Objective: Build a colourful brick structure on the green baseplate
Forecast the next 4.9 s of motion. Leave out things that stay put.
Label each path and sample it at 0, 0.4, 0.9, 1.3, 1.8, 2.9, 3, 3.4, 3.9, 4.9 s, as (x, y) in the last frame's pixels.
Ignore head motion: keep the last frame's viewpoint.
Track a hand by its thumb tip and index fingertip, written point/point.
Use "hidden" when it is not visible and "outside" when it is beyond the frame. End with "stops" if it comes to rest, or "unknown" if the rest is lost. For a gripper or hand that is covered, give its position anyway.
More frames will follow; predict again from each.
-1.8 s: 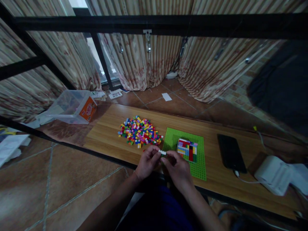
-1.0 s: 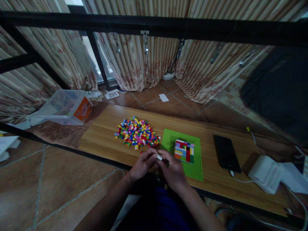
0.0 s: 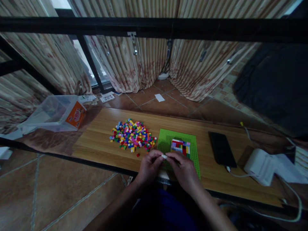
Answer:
white brick: (164, 157) (187, 146) (186, 143) stops
small red brick: hidden hidden hidden hidden hidden hidden hidden (150, 150) (174, 153) (177, 145)
left hand: (165, 157)/(164, 158) (172, 145)/(173, 141) (184, 141)/(187, 142) (184, 141)/(187, 144) (184, 141)/(187, 143) (137, 158)/(139, 155) (138, 157)/(141, 156) (143, 152)/(145, 151) stops
right hand: (168, 158)/(164, 157) (191, 148)/(187, 148) (190, 145)/(187, 144) (190, 142)/(188, 141) (189, 142)/(186, 142) (157, 164)/(154, 164) (155, 159)/(151, 159) (153, 152)/(150, 153) (176, 154)/(173, 152) (179, 145)/(179, 144)

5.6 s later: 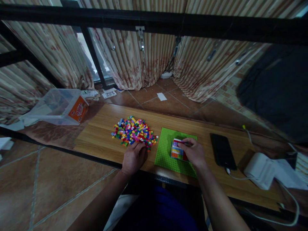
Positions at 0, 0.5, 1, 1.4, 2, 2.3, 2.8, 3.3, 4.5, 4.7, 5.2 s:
small red brick: hidden hidden (147, 149) (168, 152) (180, 144) (179, 144) (181, 144) (180, 144) hidden hidden hidden
small red brick: hidden hidden hidden hidden hidden hidden hidden hidden (156, 153) (162, 157) (170, 159)
left hand: (145, 148)/(147, 147) (144, 148)/(147, 147) (145, 149)/(146, 148) (144, 149)/(146, 147) (144, 149)/(146, 147) (144, 149)/(146, 147) (144, 149)/(146, 147) (144, 149)/(146, 147) (156, 154)/(156, 152) (163, 159)/(163, 154) (169, 161)/(168, 158)
right hand: (178, 143)/(181, 142) (159, 152)/(157, 152) (149, 151)/(149, 153) (166, 153)/(166, 152) (183, 145)/(179, 143) (181, 144)/(180, 144) (183, 145)/(182, 143) (182, 142)/(185, 140) (178, 159)/(174, 155) (170, 162)/(166, 157) (174, 162)/(171, 159)

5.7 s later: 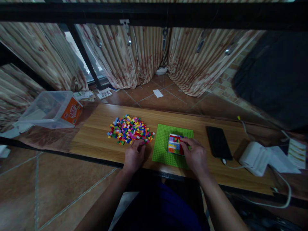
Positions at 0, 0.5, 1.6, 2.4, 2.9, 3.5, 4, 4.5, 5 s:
small red brick: hidden hidden hidden hidden hidden (147, 145) (147, 146) (171, 144) (180, 139)
left hand: (143, 146)/(145, 143) (144, 147)/(146, 144) (144, 147)/(147, 144) (144, 147)/(147, 147) (141, 147)/(144, 145) (145, 149)/(147, 144) (146, 151)/(148, 148) stops
right hand: (182, 142)/(180, 141) (179, 139)/(176, 139) (178, 136)/(178, 135) (151, 147)/(145, 146) (149, 147)/(149, 148) (148, 146)/(149, 148) (148, 148)/(144, 148) (171, 146)/(168, 143) (182, 141)/(182, 139)

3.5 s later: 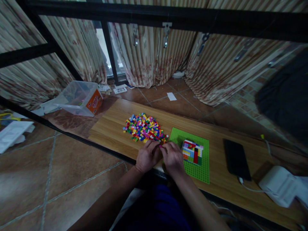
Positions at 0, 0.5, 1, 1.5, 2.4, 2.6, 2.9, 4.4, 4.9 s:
small red brick: (160, 146) (161, 147) (187, 149) (196, 147) (193, 147) (194, 146) (195, 147) hidden hidden
small red brick: hidden hidden hidden hidden hidden hidden hidden (162, 149) (192, 146)
left hand: (158, 149)/(161, 144) (159, 151)/(162, 149) (159, 150)/(161, 148) (159, 149)/(161, 148) (160, 150)/(161, 149) (160, 150)/(161, 149) (159, 150)/(161, 149) (162, 154)/(162, 152) (159, 152)/(162, 151)
right hand: (162, 147)/(161, 149) (162, 149)/(158, 148) (187, 152)/(184, 148) (198, 148)/(197, 146) (196, 147)/(196, 144) (195, 146)/(196, 144) (196, 147)/(197, 143) (164, 151)/(161, 149) (194, 149)/(192, 147)

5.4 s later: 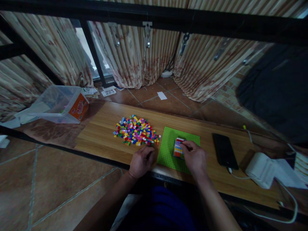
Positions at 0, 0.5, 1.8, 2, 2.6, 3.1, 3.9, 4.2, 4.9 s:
small red brick: hidden hidden hidden hidden (156, 143) (160, 144) (181, 143) (182, 143) (184, 141)
right hand: (182, 144)/(182, 144) (185, 145)/(184, 144) (184, 144)/(183, 146) (185, 144)/(184, 145) (158, 145)/(157, 145) (164, 147)/(158, 144) (184, 146)/(182, 145) (183, 145)/(182, 143) (185, 142)/(186, 139)

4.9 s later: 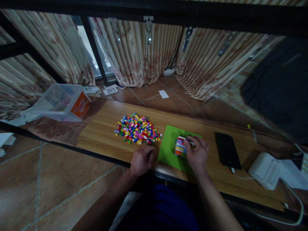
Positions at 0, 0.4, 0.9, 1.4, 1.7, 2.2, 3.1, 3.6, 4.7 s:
small blue brick: hidden hidden hidden hidden hidden (152, 144) (187, 145) (191, 142) (193, 142)
left hand: (152, 152)/(156, 152) (152, 152)/(155, 152) (152, 152)/(156, 152) (150, 152)/(153, 150) (142, 148)/(145, 146) (147, 148)/(150, 145) (149, 146)/(152, 145) (149, 147)/(152, 146) (149, 147)/(152, 143)
right hand: (186, 141)/(187, 138) (185, 141)/(185, 138) (177, 151)/(183, 137) (178, 157)/(181, 138) (159, 147)/(157, 144) (154, 145)/(152, 147) (188, 145)/(187, 146) (192, 145)/(191, 145) (199, 144)/(196, 140)

